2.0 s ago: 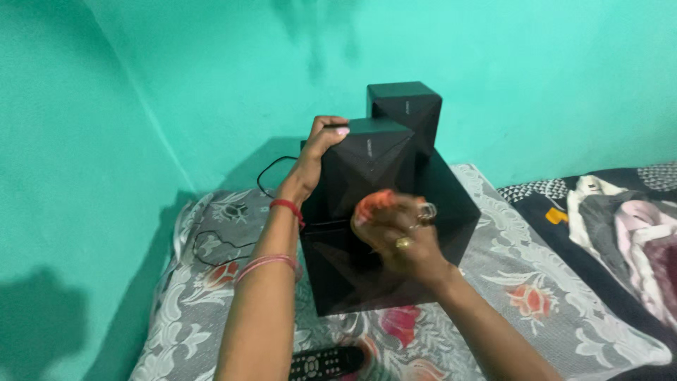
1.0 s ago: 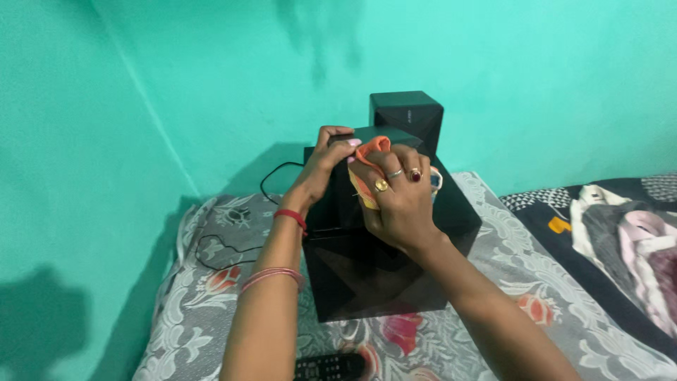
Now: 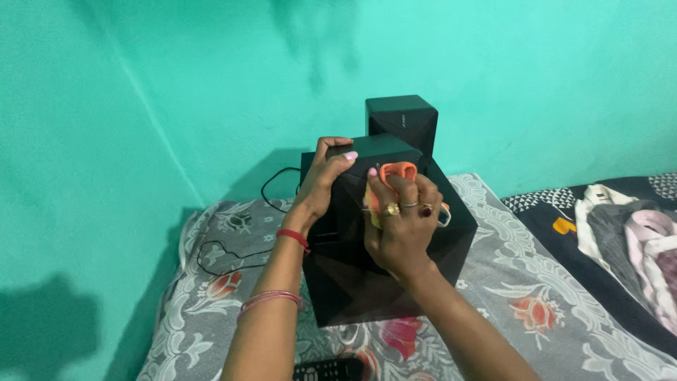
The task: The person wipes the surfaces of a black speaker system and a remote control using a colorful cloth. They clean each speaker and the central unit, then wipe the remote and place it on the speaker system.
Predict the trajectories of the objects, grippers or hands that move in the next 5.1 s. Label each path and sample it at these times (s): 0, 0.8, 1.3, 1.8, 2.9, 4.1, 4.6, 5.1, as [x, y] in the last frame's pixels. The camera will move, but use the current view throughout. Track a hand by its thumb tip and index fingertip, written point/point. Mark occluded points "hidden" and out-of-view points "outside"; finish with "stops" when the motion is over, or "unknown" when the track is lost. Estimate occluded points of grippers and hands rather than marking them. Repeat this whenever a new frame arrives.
small black satellite speaker: [370, 187] [367, 186] [374, 184] [374, 183] [378, 184] [386, 191] [380, 190] [379, 192]
colorful cloth: [394, 184] [383, 167] [424, 167] [420, 204] [413, 237] [375, 150] [360, 151] [405, 173]
left hand: [349, 157]/[350, 147] [356, 165]/[349, 146] [361, 167]/[350, 146] [353, 164]/[346, 146] [389, 185]/[339, 134] [375, 183]/[328, 130] [376, 190]/[325, 141] [375, 190]/[327, 140]
right hand: [367, 203]/[371, 175] [368, 186]/[362, 162] [415, 171]/[419, 158] [420, 202]/[432, 189] [400, 249]/[398, 232] [363, 150]/[356, 128] [347, 150]/[339, 138] [392, 167]/[380, 154]

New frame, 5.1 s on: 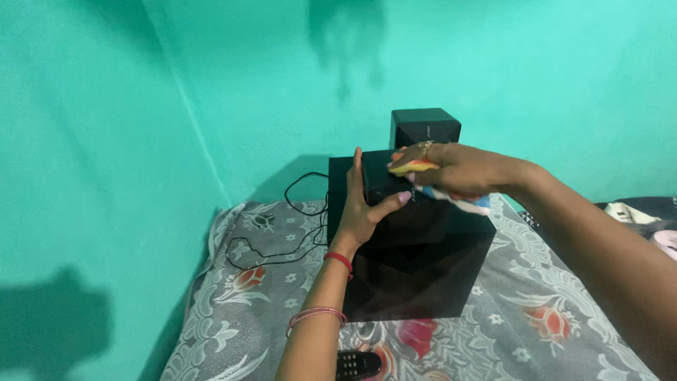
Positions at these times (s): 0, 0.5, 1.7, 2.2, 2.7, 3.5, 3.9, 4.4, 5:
small black satellite speaker: [406, 201] [407, 200] [386, 192] [389, 185] [373, 180] [375, 184] [378, 180] [379, 181] [375, 185]
colorful cloth: [432, 184] [403, 160] [433, 167] [433, 207] [465, 185] [397, 190] [385, 219] [382, 196] [396, 214]
left hand: [404, 199]/[357, 149] [401, 201]/[357, 151] [364, 196]/[359, 155] [375, 183]/[351, 142] [394, 171]/[326, 153] [369, 162]/[366, 149] [371, 157]/[343, 143] [370, 162]/[343, 148] [368, 162]/[340, 146]
right hand: [420, 178]/[407, 165] [387, 152]/[389, 150] [440, 150]/[422, 146] [440, 186]/[426, 183] [456, 162]/[452, 149] [389, 213]/[376, 197] [390, 246]/[371, 225] [352, 215]/[340, 196] [392, 252]/[370, 231]

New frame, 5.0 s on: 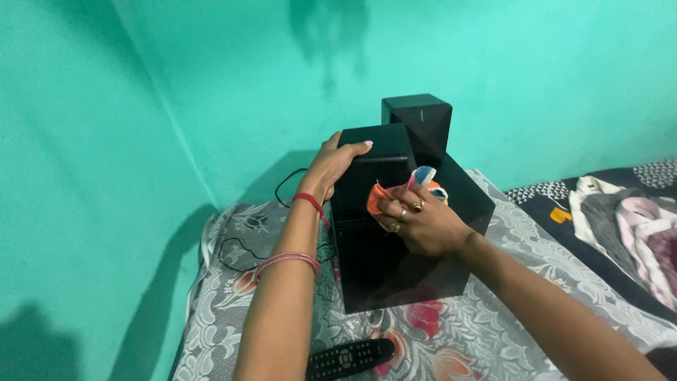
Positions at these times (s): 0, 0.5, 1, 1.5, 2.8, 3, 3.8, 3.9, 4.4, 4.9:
small black satellite speaker: [376, 169] [375, 160] [380, 138] [394, 150] [356, 121] [369, 145] [359, 147] [360, 146] [365, 151] [365, 151]
colorful cloth: [400, 195] [465, 186] [427, 183] [447, 137] [429, 173] [418, 180] [395, 181] [397, 181] [323, 204] [359, 233]
left hand: [368, 145]/[335, 135] [430, 169]/[340, 149] [359, 136]/[354, 136] [365, 155]/[391, 149] [337, 129]/[293, 102] [366, 153]/[316, 105] [355, 157]/[324, 118] [355, 157]/[322, 119] [315, 177]/[339, 170] [323, 205]/[353, 203]
right hand: [400, 233]/[376, 215] [467, 187]/[458, 175] [434, 184]/[442, 159] [465, 103]/[447, 95] [416, 155]/[416, 127] [399, 164]/[409, 127] [379, 168]/[402, 144] [378, 171]/[401, 147] [310, 221]/[312, 202] [327, 253]/[321, 227]

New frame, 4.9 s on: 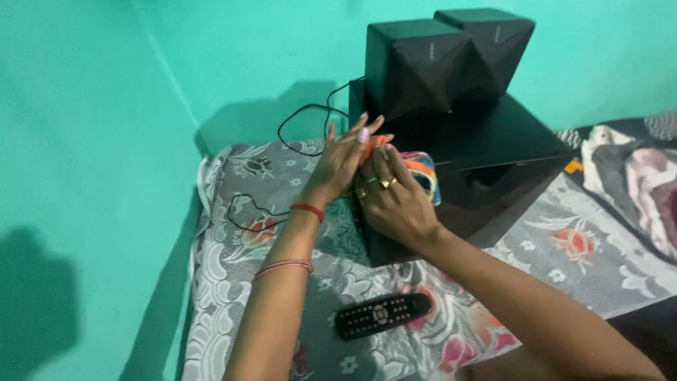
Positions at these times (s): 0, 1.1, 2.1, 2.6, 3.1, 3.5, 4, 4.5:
colorful cloth: [407, 170] [389, 235] [378, 129] [369, 159] [377, 149] [376, 186] [372, 228] [440, 211]
left hand: [366, 137]/[390, 138] [353, 137]/[395, 140] [331, 119]/[345, 104] [326, 141]/[342, 130] [336, 159]/[347, 145] [332, 173]/[343, 161] [331, 184]/[339, 165] [374, 217]/[351, 194]
right hand: [368, 193]/[362, 163] [364, 254]/[363, 237] [347, 132]/[352, 102] [357, 163]/[352, 141] [352, 167]/[353, 134] [352, 198]/[350, 170] [354, 248]/[358, 234] [420, 252]/[413, 243]

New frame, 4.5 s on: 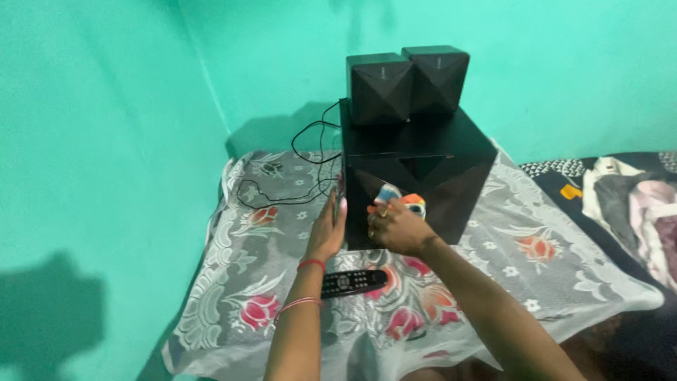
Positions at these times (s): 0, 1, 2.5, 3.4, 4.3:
colorful cloth: [400, 203] [475, 187] [482, 90] [547, 92] [508, 78]
black remote control: [347, 283] [402, 186] [462, 104] [491, 97] [475, 123]
left hand: [344, 201]/[332, 186] [416, 178]/[402, 172] [452, 80]/[451, 65] [468, 90]/[437, 85] [474, 113]/[469, 105]
right hand: [381, 235]/[377, 228] [486, 177]/[476, 155] [480, 79]/[472, 76] [530, 88]/[524, 68] [493, 71]/[505, 49]

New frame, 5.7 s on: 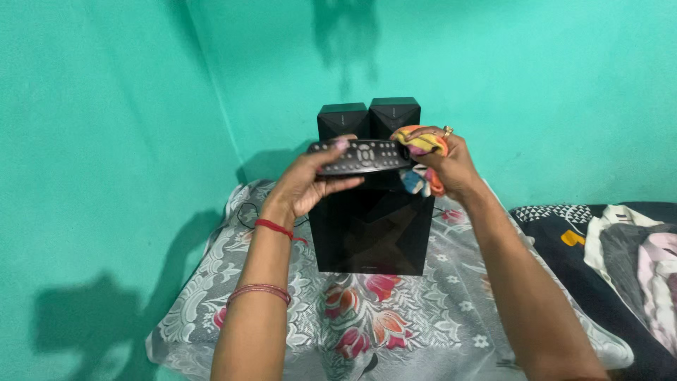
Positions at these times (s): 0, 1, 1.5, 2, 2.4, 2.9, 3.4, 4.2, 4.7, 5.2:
colorful cloth: [421, 155] [374, 153] [375, 147] [356, 137] [358, 144] [390, 145] [356, 161] [355, 190] [372, 137] [416, 179]
black remote control: [363, 156] [363, 174] [360, 157] [347, 150] [342, 146] [361, 162] [324, 172] [325, 145] [350, 166] [369, 179]
left hand: [342, 144]/[352, 141] [348, 167]/[360, 150] [342, 159]/[353, 137] [330, 157]/[339, 136] [324, 158]/[338, 136] [339, 167]/[343, 144] [309, 151]/[353, 145] [307, 130]/[327, 128] [327, 151]/[362, 139] [376, 201]/[375, 158]
right hand: [411, 152]/[410, 140] [372, 166]/[367, 143] [363, 151]/[362, 130] [346, 153]/[350, 123] [350, 148]/[356, 138] [393, 114]/[380, 119] [349, 148]/[339, 136] [345, 202]/[339, 183] [357, 148]/[357, 127] [403, 160]/[407, 148]

